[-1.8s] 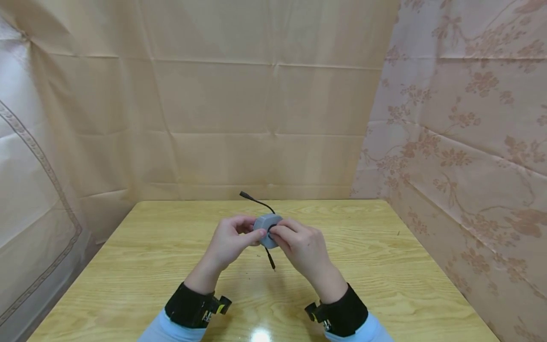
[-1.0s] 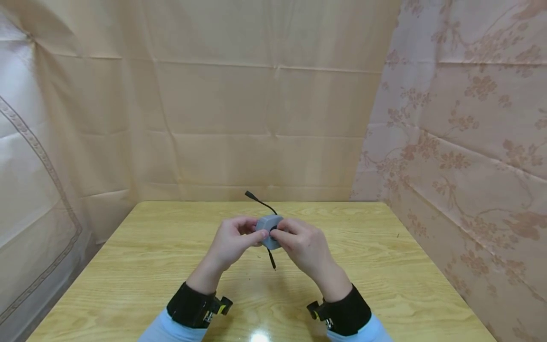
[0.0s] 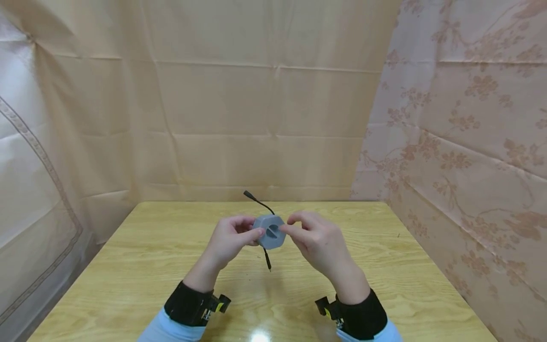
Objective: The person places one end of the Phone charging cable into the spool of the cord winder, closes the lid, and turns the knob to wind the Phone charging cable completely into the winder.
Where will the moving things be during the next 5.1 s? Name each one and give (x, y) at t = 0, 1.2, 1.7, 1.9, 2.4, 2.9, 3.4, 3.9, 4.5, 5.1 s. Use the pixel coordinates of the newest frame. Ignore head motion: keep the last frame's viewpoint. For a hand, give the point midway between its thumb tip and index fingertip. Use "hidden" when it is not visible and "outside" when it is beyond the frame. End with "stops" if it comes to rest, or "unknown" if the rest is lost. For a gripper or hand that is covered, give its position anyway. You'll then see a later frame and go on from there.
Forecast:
right hand: (284, 231) (277, 240) (281, 239) (282, 240) (276, 239) (278, 235) (288, 231) (277, 239) (281, 239) (274, 236)

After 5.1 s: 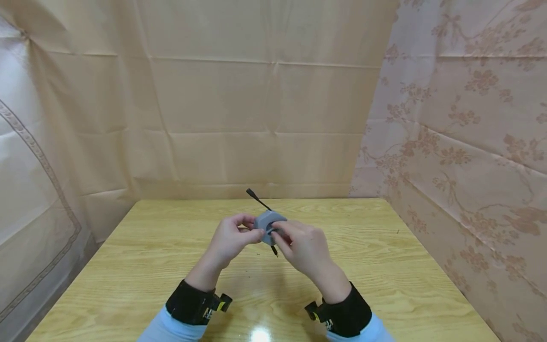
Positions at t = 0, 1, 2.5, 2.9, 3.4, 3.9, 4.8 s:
right hand: (273, 232) (275, 234) (276, 227) (285, 225) (280, 232) (272, 237) (278, 224)

